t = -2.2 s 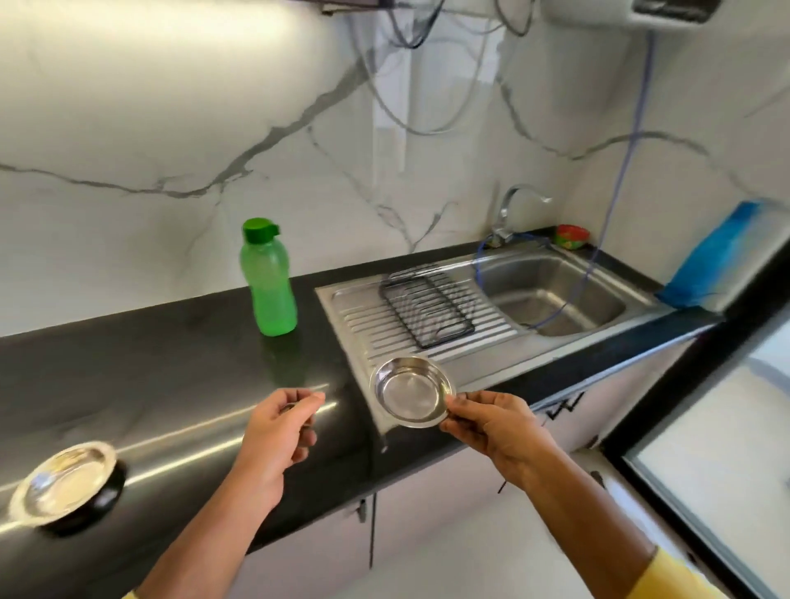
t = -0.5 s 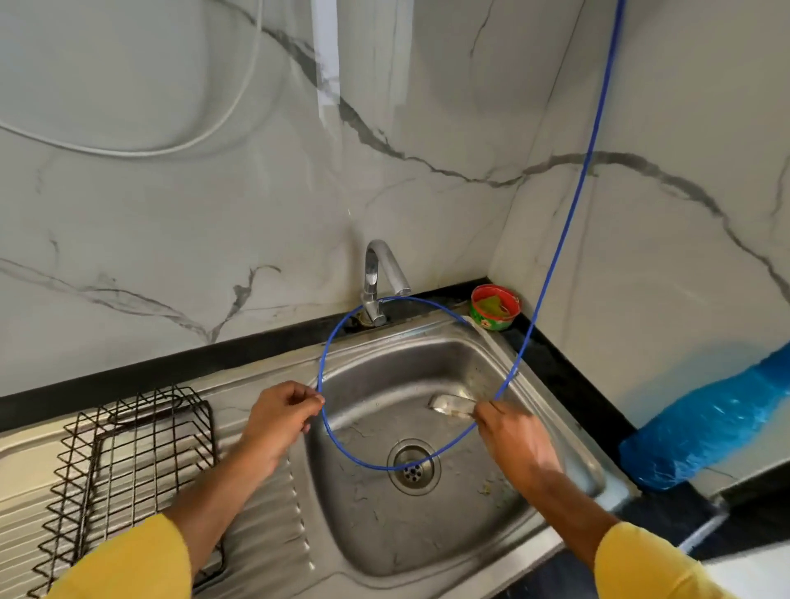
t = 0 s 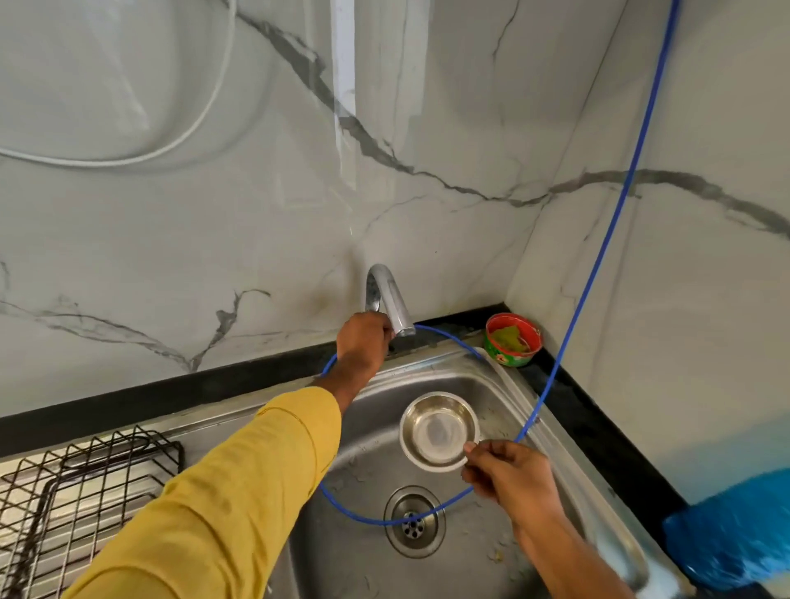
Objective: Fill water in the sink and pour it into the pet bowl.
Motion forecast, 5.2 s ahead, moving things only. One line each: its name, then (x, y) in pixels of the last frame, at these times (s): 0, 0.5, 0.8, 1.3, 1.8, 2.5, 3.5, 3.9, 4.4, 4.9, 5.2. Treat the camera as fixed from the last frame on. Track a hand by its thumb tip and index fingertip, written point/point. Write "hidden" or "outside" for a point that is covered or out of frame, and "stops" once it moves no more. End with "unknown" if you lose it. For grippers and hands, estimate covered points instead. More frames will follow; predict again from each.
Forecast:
small steel pet bowl: (439, 431) (403, 404) (402, 411) (399, 412) (384, 416) (394, 412) (462, 410) (475, 383) (440, 460) (403, 482) outside
left hand: (388, 335)/(386, 333) (365, 345)/(362, 346) (365, 346)/(356, 351) (365, 345)/(352, 349) (364, 344)/(350, 348) (374, 339)/(365, 342) (354, 407)/(355, 382) (352, 412)/(356, 386) (313, 459)/(315, 427) outside/(133, 562) outside
right hand: (469, 452)/(471, 454) (425, 422)/(427, 425) (426, 427)/(427, 431) (421, 430)/(421, 433) (410, 435)/(410, 438) (418, 429)/(419, 431) (496, 426)/(501, 424) (535, 399)/(540, 387) (484, 463)/(483, 461) (457, 481)/(463, 485) outside

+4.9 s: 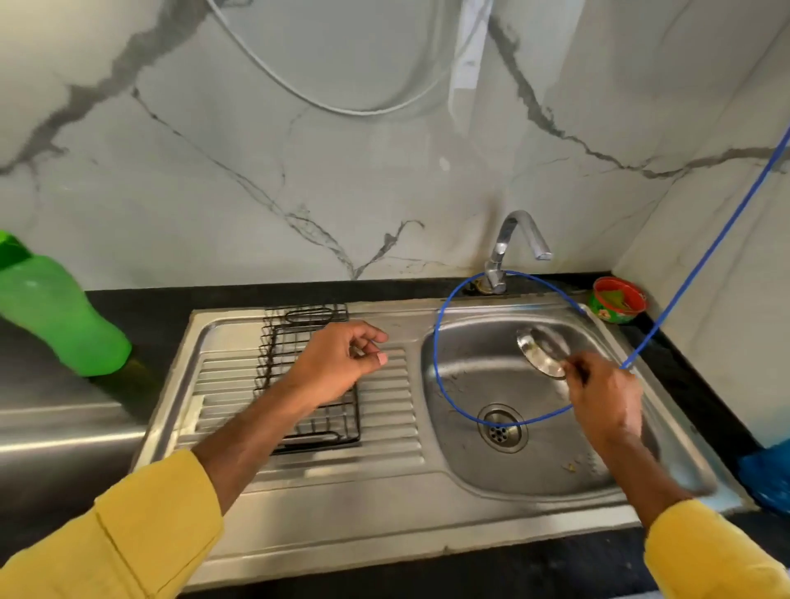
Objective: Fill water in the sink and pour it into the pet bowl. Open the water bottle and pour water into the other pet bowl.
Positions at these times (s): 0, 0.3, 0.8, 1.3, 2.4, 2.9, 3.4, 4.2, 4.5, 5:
small steel pet bowl: (543, 351) (409, 354) (106, 425) (86, 447) (58, 449) stops
green bottle cap: (9, 248) (9, 248) (9, 248) (9, 248) (7, 240) outside (5, 232) outside (7, 387) (4, 396)
left hand: (393, 360)/(394, 341) (235, 440)/(243, 413) outside/(0, 489) outside (18, 256)/(25, 234) (24, 232)/(18, 211) (12, 253)/(30, 225) outside (17, 403)/(15, 373) (37, 436)/(37, 430)
right hand: (579, 365)/(582, 369) (446, 382)/(444, 384) (145, 440)/(144, 443) (121, 455)/(124, 462) (4, 310)/(68, 259) (0, 309)/(67, 256) (2, 309)/(71, 258) (4, 313)/(72, 258) (7, 314)/(73, 258) (7, 316)/(78, 253)

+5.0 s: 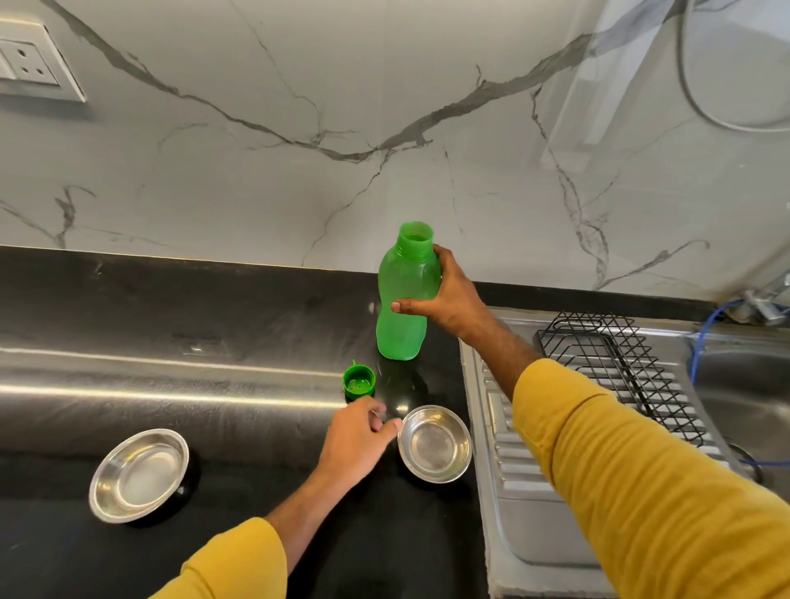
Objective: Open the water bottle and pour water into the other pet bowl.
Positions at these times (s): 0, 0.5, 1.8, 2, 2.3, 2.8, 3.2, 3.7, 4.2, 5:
small steel pet bowl: (434, 443) (425, 434) (507, 270) (504, 273) (490, 280) (476, 289) (469, 291) (465, 298) (466, 303) (435, 423)
green plastic water bottle: (407, 294) (409, 295) (672, 360) (675, 364) (668, 365) (657, 365) (646, 362) (638, 366) (617, 375) (552, 348)
left hand: (402, 426)/(389, 418) (391, 434)/(390, 434) (466, 278)/(454, 277) (464, 279)/(452, 280) (455, 286)/(443, 288) (443, 296)/(433, 297) (435, 301)/(426, 301) (432, 308)/(423, 307) (433, 315)/(424, 314) (404, 434)/(396, 434)
right hand: (392, 308)/(427, 250) (396, 311)/(425, 249) (609, 369)/(618, 259) (607, 374)/(605, 260) (603, 376)/(585, 261) (595, 377)/(570, 265) (587, 375)/(558, 268) (580, 379)/(550, 275) (568, 388)/(557, 282) (533, 359)/(577, 287)

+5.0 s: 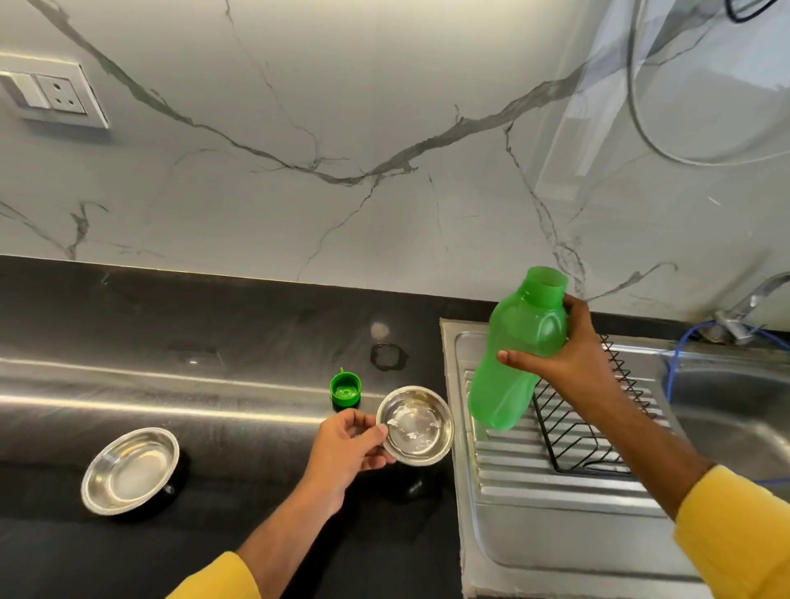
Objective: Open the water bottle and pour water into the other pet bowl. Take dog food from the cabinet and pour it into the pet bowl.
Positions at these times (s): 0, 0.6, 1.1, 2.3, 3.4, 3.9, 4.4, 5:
small steel pet bowl: (415, 425) (402, 454) (402, 454) (402, 454) (402, 454) (402, 454) hidden hidden
green plastic water bottle: (518, 351) (437, 311) (402, 297) (401, 301) (394, 310) (377, 315) stops
green bottle cap: (346, 389) (346, 389) (353, 384) (410, 245) (417, 253) (404, 249) stops
left hand: (384, 434)/(377, 434) (374, 458)/(368, 459) (368, 396)/(353, 356) (420, 263)/(411, 244) (407, 258)/(430, 261) (244, 244)/(282, 232) outside outside
right hand: (502, 361)/(544, 298) (422, 323)/(466, 272) (388, 318)/(426, 264) (389, 319)/(419, 265) (383, 323)/(418, 270) (388, 339)/(422, 307) (92, 196)/(149, 171) outside

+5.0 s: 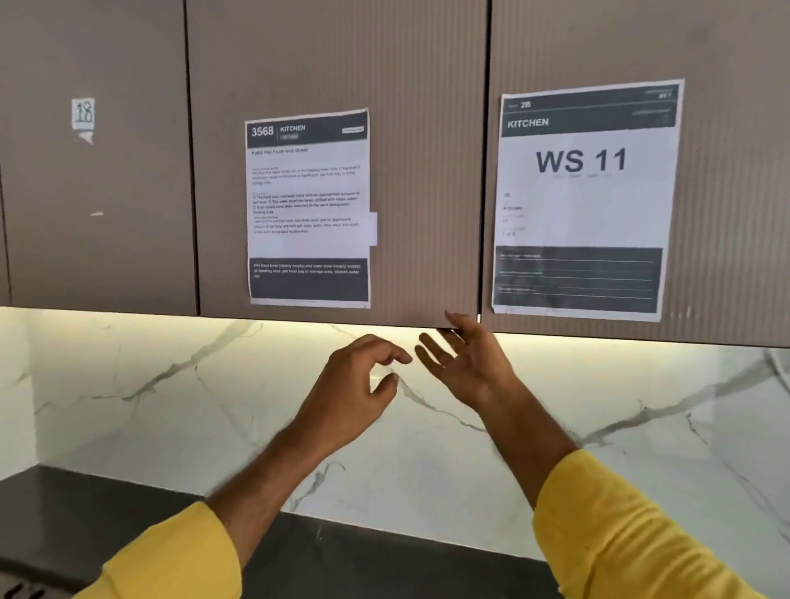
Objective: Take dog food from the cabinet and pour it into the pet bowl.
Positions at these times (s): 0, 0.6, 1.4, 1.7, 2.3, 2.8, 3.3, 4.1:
brown cabinet door with paper notice: (339, 163) (265, 65) outside stops
black and red dog food bag: hidden (386, 181) (386, 181) (386, 181) (386, 181) (216, 208) (275, 182) outside
left hand: (395, 376)/(409, 358) (352, 338)/(345, 237) (298, 325)/(291, 266) (313, 292)/(301, 265) (321, 317)/(303, 274) (336, 321)/(313, 297) (247, 235)/(218, 218) outside
right hand: (438, 320)/(437, 324) (337, 427)/(338, 382) (398, 344)/(438, 363) (388, 246)/(390, 289) (310, 234)/(344, 245) (291, 232)/(329, 238) (330, 222)/(362, 216) outside

